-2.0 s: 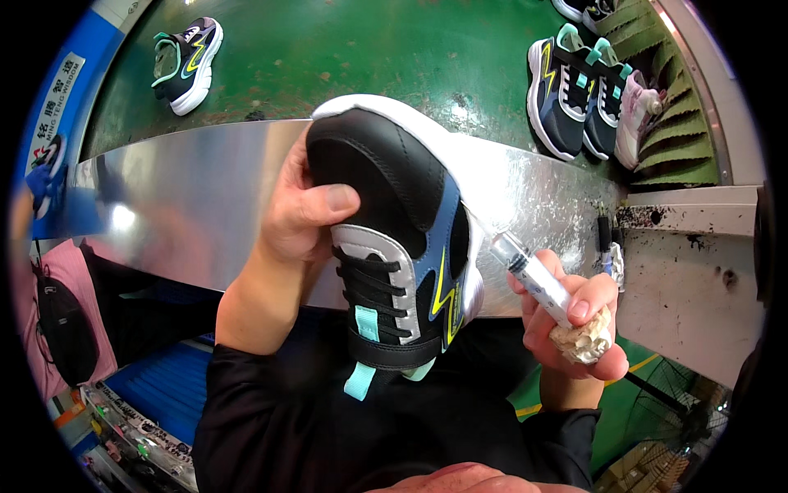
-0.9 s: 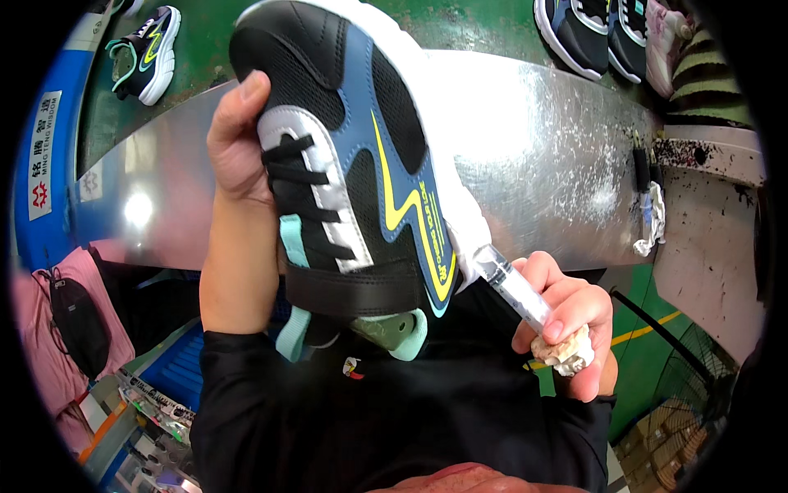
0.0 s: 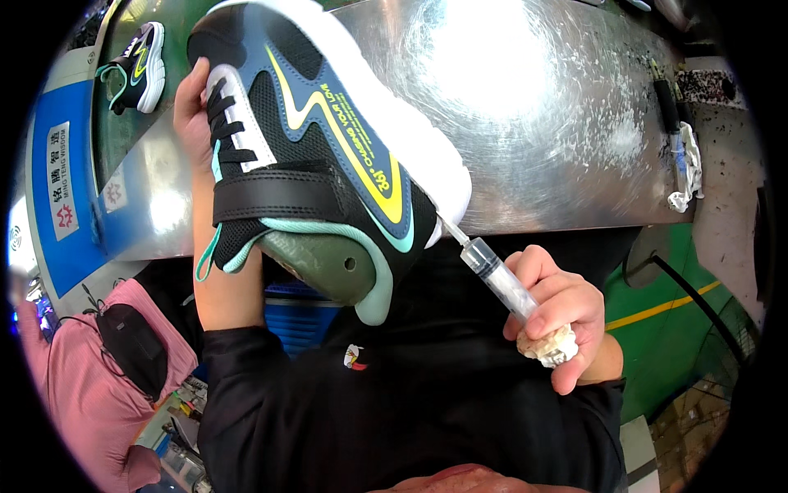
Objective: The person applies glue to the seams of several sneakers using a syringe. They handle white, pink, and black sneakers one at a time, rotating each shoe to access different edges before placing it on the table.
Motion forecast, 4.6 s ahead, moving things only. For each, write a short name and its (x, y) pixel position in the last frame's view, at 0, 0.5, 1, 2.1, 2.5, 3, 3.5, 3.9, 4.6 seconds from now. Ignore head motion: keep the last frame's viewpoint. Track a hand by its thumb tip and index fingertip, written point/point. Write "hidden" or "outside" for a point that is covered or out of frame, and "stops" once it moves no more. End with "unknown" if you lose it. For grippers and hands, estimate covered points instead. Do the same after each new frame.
clear glue syringe with wrapped plunger: (502, 282) (464, 251) (447, 245) (421, 283) (434, 324) (516, 398) (571, 408) (557, 384) (547, 354)
black sneaker with yellow stripe and mint trim: (323, 154) (299, 186) (321, 216) (315, 217) (318, 224) (356, 222) (407, 214) (422, 181) (421, 152)
left hand: (190, 78)/(231, 54) (188, 195)/(203, 165) (271, 314)/(296, 243) (319, 344)/(394, 267) (336, 345)/(396, 270) (399, 331)/(416, 311) (476, 301)/(514, 268) (499, 276)/(533, 237) (507, 255)/(556, 224)
right hand: (560, 406)/(523, 332) (490, 379)/(477, 306) (457, 369)/(451, 301) (437, 412)/(423, 344) (460, 444)/(442, 380) outside/(510, 458) outside/(540, 457) (501, 434)/(521, 421) (511, 378)/(518, 380)

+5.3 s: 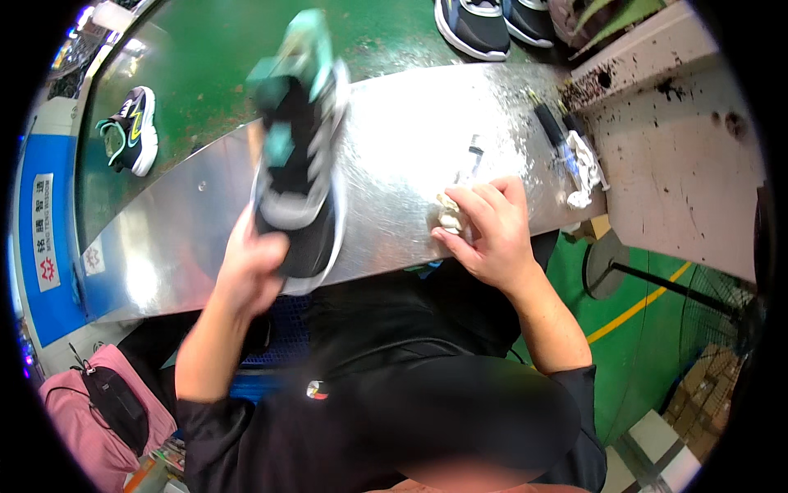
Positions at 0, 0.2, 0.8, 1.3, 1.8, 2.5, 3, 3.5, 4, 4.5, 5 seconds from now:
clear glue syringe with wrapped plunger: (465, 175) (470, 169) (470, 177) (471, 172) (510, 211) (429, 197) (218, 209) (198, 218) (299, 203) (338, 212) (371, 238)
black sneaker with yellow stripe and mint trim: (299, 160) (395, 9) stops
black sneaker with yellow stripe and mint trim: (130, 131) (130, 131) (132, 134) (174, 167) (223, 195) (241, 208) (217, 233) (211, 239) (226, 219) (226, 211) (246, 206)
left hand: (289, 240)/(301, 184) (357, 77)/(373, 70) (142, 143)/(118, 144) (145, 212)/(119, 183) (170, 157)/(178, 147) (190, 180)/(200, 119) (199, 245)/(202, 142) (194, 253)/(199, 148) (203, 214)/(192, 130) (174, 192)/(196, 132) (172, 170)/(201, 131)
right hand: (448, 232)/(452, 194) (449, 225)/(454, 189) (441, 230)/(451, 193) (446, 232)/(454, 194) (491, 266)/(506, 217) (543, 404)/(457, 238) outside/(158, 253) outside/(152, 249) (430, 420)/(319, 246) (473, 357)/(351, 250) (481, 351)/(391, 271)

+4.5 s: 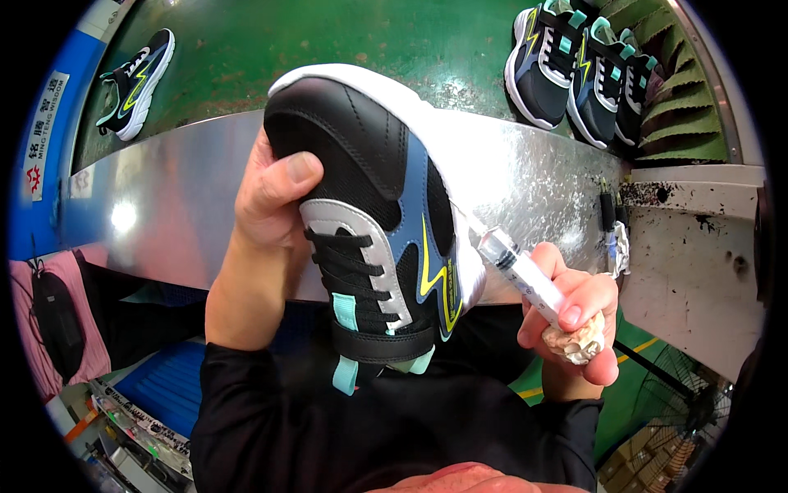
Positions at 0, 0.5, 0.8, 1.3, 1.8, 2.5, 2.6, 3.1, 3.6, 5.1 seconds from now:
clear glue syringe with wrapped plunger: (529, 277) (516, 295) (506, 321) (499, 329) (487, 323) (457, 305) (458, 304) (457, 321) (469, 366) (527, 391)
black sneaker with yellow stripe and mint trim: (376, 222) (366, 214) (360, 218) (346, 213) (319, 233) (338, 264) (353, 267) (365, 266) (369, 269) (450, 238)
left hand: (300, 167)/(345, 98) (284, 129)/(338, 96) (277, 105)/(316, 93) (280, 89)/(305, 90) (235, 143)/(270, 139) (264, 329)/(278, 280) (294, 350)/(306, 287) (346, 382)/(363, 316) (366, 384)/(405, 337) (507, 318)/(533, 299)
right hand: (613, 398)/(561, 323) (591, 394)/(540, 331) (573, 407)/(529, 355) (554, 405)/(519, 359) (519, 403)/(499, 354) (463, 393)/(460, 345) (463, 393)/(460, 345) (465, 413)/(462, 364) (494, 452)/(482, 403) (486, 424)/(503, 414)

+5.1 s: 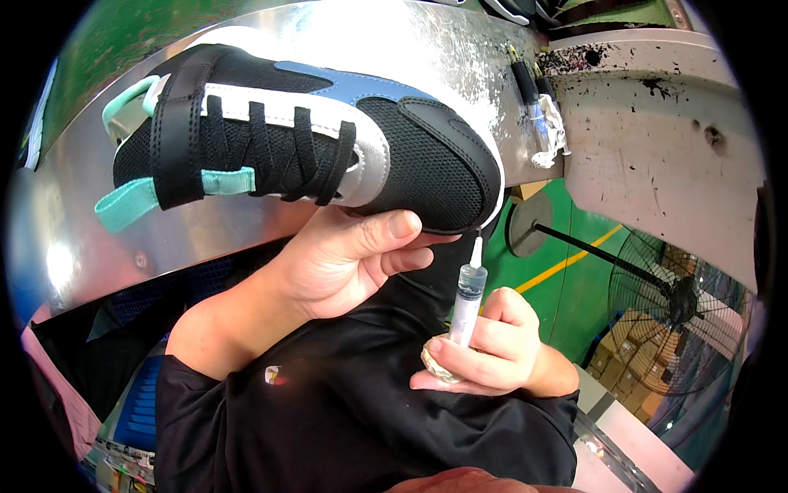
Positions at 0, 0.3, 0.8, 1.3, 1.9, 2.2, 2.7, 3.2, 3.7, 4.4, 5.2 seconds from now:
clear glue syringe with wrapped plunger: (465, 312) (459, 300) (456, 146) (452, 104) (451, 107) (446, 107) (456, 106) (486, 169) (496, 113) outside outside
black sneaker with yellow stripe and mint trim: (308, 136) (312, 131) (196, 194) outside stops
black sneaker with yellow stripe and mint trim: hidden hidden hidden hidden hidden hidden (120, 116) (165, 119) (148, 110) hidden (26, 201)
left hand: (399, 214)/(436, 185) (407, 205)/(440, 174) (199, 329)/(217, 238) outside unknown
right hand: (424, 364)/(439, 348) (427, 350)/(440, 338) (420, 208)/(436, 163) (412, 167)/(432, 124) (404, 167)/(424, 124) (404, 162)/(426, 121) (412, 174)/(437, 128) (484, 208)/(487, 160) (583, 296)/(526, 146) unknown

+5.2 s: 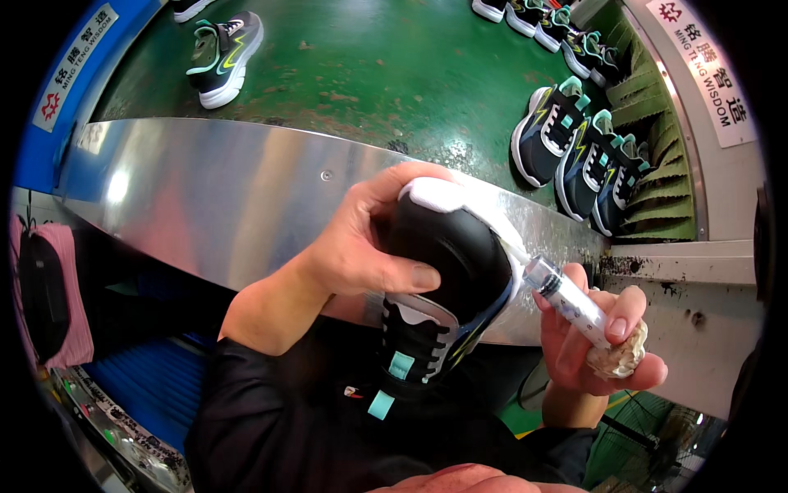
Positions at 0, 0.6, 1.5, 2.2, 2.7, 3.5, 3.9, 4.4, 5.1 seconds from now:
clear glue syringe with wrapped plunger: (571, 302) (544, 310) (501, 339) (486, 366) (478, 367) (454, 347) (452, 351) (451, 361) (494, 431)
black sneaker with yellow stripe and mint trim: (446, 283) (505, 259) (449, 258) (413, 273) (355, 264) (331, 300) (365, 301) (388, 304) (413, 316)
left hand: (430, 289)/(453, 186) (403, 228)/(423, 156) (373, 159)/(412, 142) (366, 140)/(384, 147) (292, 137)/(314, 146) (251, 343)/(263, 301) (319, 389)/(331, 336) (368, 398)/(390, 351) (399, 399)/(421, 378)
right hand: (669, 375)/(617, 335) (614, 379)/(573, 340) (548, 413)/(516, 369) (525, 430)/(501, 393) (502, 431)/(489, 394) (456, 414)/(457, 380) (455, 422)/(457, 383) (457, 433)/(460, 392) outside/(503, 463)

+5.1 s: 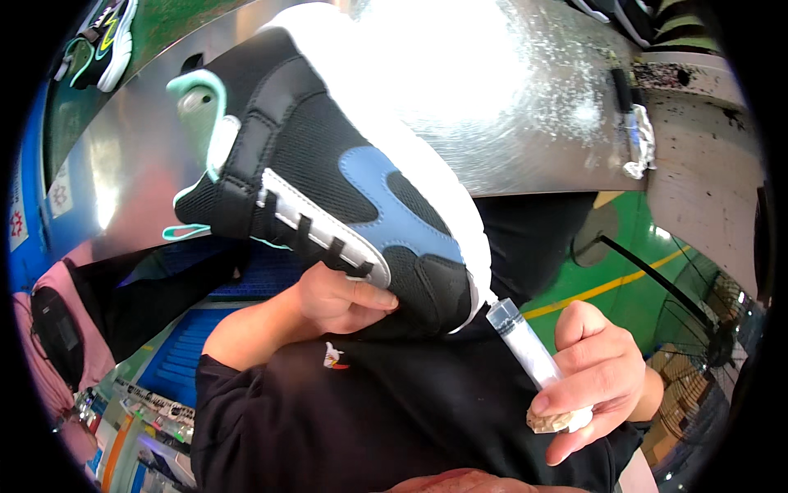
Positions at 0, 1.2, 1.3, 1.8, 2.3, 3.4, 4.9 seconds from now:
clear glue syringe with wrapped plunger: (526, 346) (541, 318) (540, 316) (568, 320) (573, 184) (432, 160) (570, 112)
black sneaker with yellow stripe and mint trim: (332, 173) (399, 111) (401, 106) (391, 110) (262, 172) (264, 195) outside
left hand: (380, 303)/(405, 265) (490, 207)/(524, 181) (492, 205)/(527, 182) (472, 228)/(503, 182) (177, 257)/(189, 219) (164, 244)/(185, 218) outside
right hand: (544, 469)/(538, 410) (508, 340)/(514, 345) (508, 337)/(515, 341) (511, 356)/(540, 345) (546, 250)/(570, 205) (549, 274)/(463, 208) (559, 160)/(572, 115)

